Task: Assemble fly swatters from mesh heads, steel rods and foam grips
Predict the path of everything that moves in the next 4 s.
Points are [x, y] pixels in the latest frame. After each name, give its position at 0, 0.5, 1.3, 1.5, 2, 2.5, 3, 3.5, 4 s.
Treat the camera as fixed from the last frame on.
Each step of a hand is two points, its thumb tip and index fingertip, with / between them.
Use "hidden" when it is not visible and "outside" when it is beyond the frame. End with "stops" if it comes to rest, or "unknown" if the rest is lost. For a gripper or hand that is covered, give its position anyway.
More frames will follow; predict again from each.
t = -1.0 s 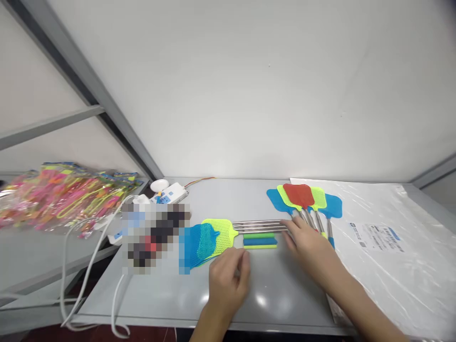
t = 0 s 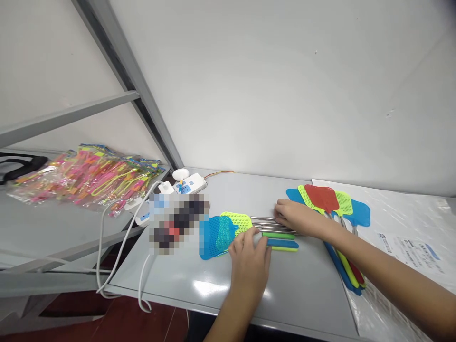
telescopic steel rod: [271, 219] [298, 197] [318, 230] [318, 233] [328, 241] [319, 250] [318, 273] [248, 251] [201, 236]
blue foam grip: hidden [269, 255] [271, 267] [270, 266] [272, 267] [275, 271] [299, 297] [243, 297] [193, 296]
left hand: [265, 247]/[268, 240] [266, 256]/[267, 252] [276, 270]/[277, 271] [274, 268]/[276, 270] [281, 271]/[278, 272] [285, 277]/[282, 275] [309, 308]/[300, 308] [290, 306]/[299, 315] [190, 252]/[205, 255]
right hand: [277, 217]/[279, 220] [305, 209]/[305, 204] [307, 222]/[294, 249] [299, 229]/[289, 256] [302, 238]/[292, 258] [317, 250]/[302, 241] [378, 267]/[369, 324] [334, 254]/[320, 297] [224, 248]/[221, 236]

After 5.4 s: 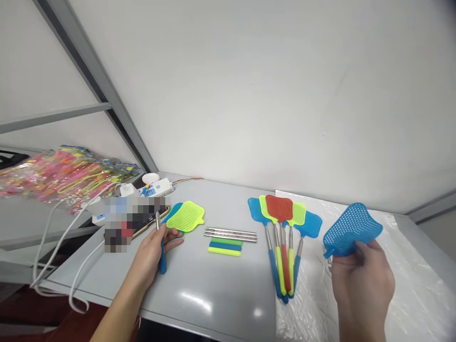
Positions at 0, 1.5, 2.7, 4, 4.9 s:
blue mesh swatter head: [353, 230] [264, 249] [262, 259] [294, 254] [331, 238]
telescopic steel rod: [158, 224] [224, 274] [212, 290] [237, 291] [255, 274]
left hand: [170, 225]/[175, 231] [212, 285]/[218, 300] [202, 292]/[206, 314] [215, 310]/[209, 331] [215, 297]/[205, 310]
right hand: [360, 240]/[350, 234] [262, 258]/[258, 274] [240, 265]/[252, 285] [257, 263]/[268, 279] [252, 266]/[244, 276]

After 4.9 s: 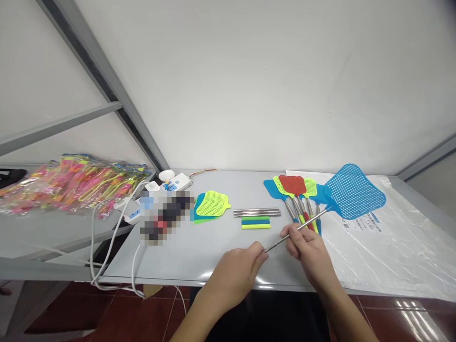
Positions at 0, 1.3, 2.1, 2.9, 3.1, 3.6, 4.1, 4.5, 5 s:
blue mesh swatter head: [353, 192] [446, 182] hidden hidden hidden hidden [420, 151] [382, 185] [327, 202]
telescopic steel rod: [294, 232] [322, 221] [329, 222] [317, 230] [320, 229] [323, 227] [329, 211] [295, 225] [272, 232]
blue foam grip: hidden [182, 259] [157, 259] [211, 248] [216, 248] [228, 251] [247, 261] [208, 264] [219, 258]
left hand: [264, 255]/[258, 266] [231, 246]/[220, 259] [202, 242]/[199, 257] [198, 243]/[201, 248] [201, 244]/[206, 254] [213, 244]/[212, 264] [245, 263]/[234, 277] [207, 263]/[199, 279] [217, 259]/[208, 277]
right hand: [291, 225]/[283, 236] [315, 216]/[306, 223] [320, 218]/[310, 227] [391, 204]/[384, 224] [398, 203]/[393, 221] [369, 207]/[364, 222] [322, 210]/[311, 227] [350, 197]/[333, 193] [318, 203]/[299, 196]

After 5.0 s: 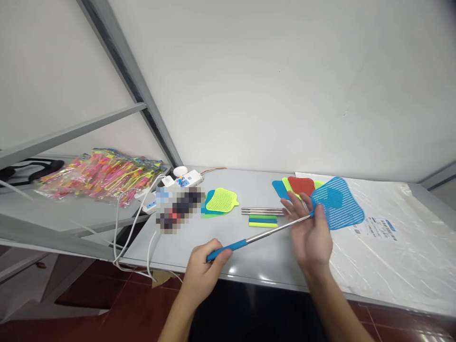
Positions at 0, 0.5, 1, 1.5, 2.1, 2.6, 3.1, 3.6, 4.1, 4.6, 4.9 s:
blue mesh swatter head: [337, 203] [319, 196] [336, 166] [312, 185] stops
telescopic steel rod: [279, 229] [273, 226] [337, 199] [318, 206] hidden hidden hidden hidden hidden hidden hidden
blue foam grip: [227, 250] [248, 244] [337, 223] [324, 221] hidden hidden hidden hidden hidden hidden hidden
telescopic steel rod: [264, 208] [264, 208] [264, 208] [264, 208] [264, 208] [264, 208] [264, 197] [309, 209] [280, 213] [276, 215] [281, 228]
neon yellow foam grip: [263, 225] [263, 225] [263, 225] [263, 225] [263, 225] [263, 225] [262, 230] [239, 228] [243, 247] [246, 248] [246, 246]
left hand: [225, 250]/[216, 266] [246, 242]/[245, 263] [260, 223]/[263, 223] [252, 219]/[253, 217] [254, 228]/[255, 229] [253, 234]/[252, 227] [250, 234]/[253, 232] [233, 234]/[232, 230] [255, 246]/[253, 245] [259, 246]/[257, 248] [264, 246]/[265, 256]
right hand: [327, 204]/[308, 196] [276, 220]/[259, 212] [328, 220]/[331, 216] [321, 217]/[323, 220] [303, 208]/[304, 208] [264, 205]/[265, 207] [268, 199]/[265, 198] [298, 206]/[298, 206] [271, 212]/[270, 219] [256, 222]/[251, 229] [276, 207]/[269, 217]

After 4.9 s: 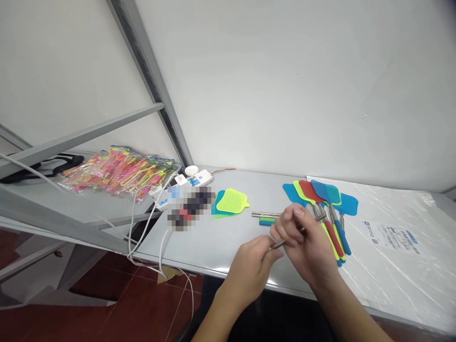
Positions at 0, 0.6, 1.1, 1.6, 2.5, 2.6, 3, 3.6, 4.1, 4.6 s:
neon yellow mesh swatter head: [232, 200] [232, 200] [232, 200] [231, 203] [253, 186] [272, 184] [328, 199] [334, 220] [321, 232] [328, 222]
telescopic steel rod: [299, 231] [282, 230] [283, 227] [213, 218] [238, 217] [246, 220] [287, 245] [292, 265] [298, 280] [299, 270]
neon yellow foam grip: [261, 248] [261, 245] [266, 243] [214, 254] hidden hidden hidden hidden hidden outside
left hand: [279, 248]/[280, 259] [262, 244]/[264, 258] [265, 245]/[277, 231] [211, 230]/[216, 240] [234, 226]/[242, 229] [243, 230]/[251, 230] [290, 259]/[294, 258] [298, 282]/[301, 296] [304, 286]/[311, 305] [299, 282]/[299, 314]
right hand: [295, 209]/[288, 219] [274, 210]/[260, 214] [263, 219]/[249, 216] [235, 199]/[243, 193] [253, 177]/[251, 181] [275, 176]/[271, 175] [345, 200]/[337, 182] [345, 225]/[334, 202] [304, 259]/[300, 268] [317, 236]/[311, 238]

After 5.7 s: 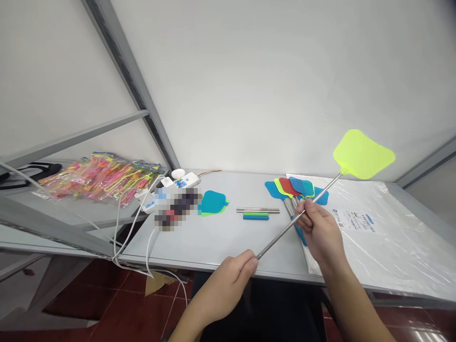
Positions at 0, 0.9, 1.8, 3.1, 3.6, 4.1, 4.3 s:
neon yellow mesh swatter head: [363, 155] [430, 142] hidden [385, 175] [320, 203] [304, 191] [292, 206]
telescopic steel rod: [298, 217] [321, 207] [330, 210] [293, 216] [262, 233] [251, 226] [252, 232]
neon yellow foam grip: hidden hidden [170, 251] [208, 251] [220, 251] [214, 249] [227, 247]
left hand: [258, 259]/[249, 279] [240, 251]/[235, 264] [224, 240]/[215, 249] [207, 252]/[203, 264] [222, 250]/[217, 264] [218, 248]/[209, 265] [229, 245]/[220, 265]
right hand: [302, 203]/[292, 215] [306, 208]/[293, 218] [327, 205]/[313, 213] [351, 191]/[337, 188] [285, 212]/[269, 211] [311, 188]/[305, 176] [297, 201]/[297, 187]

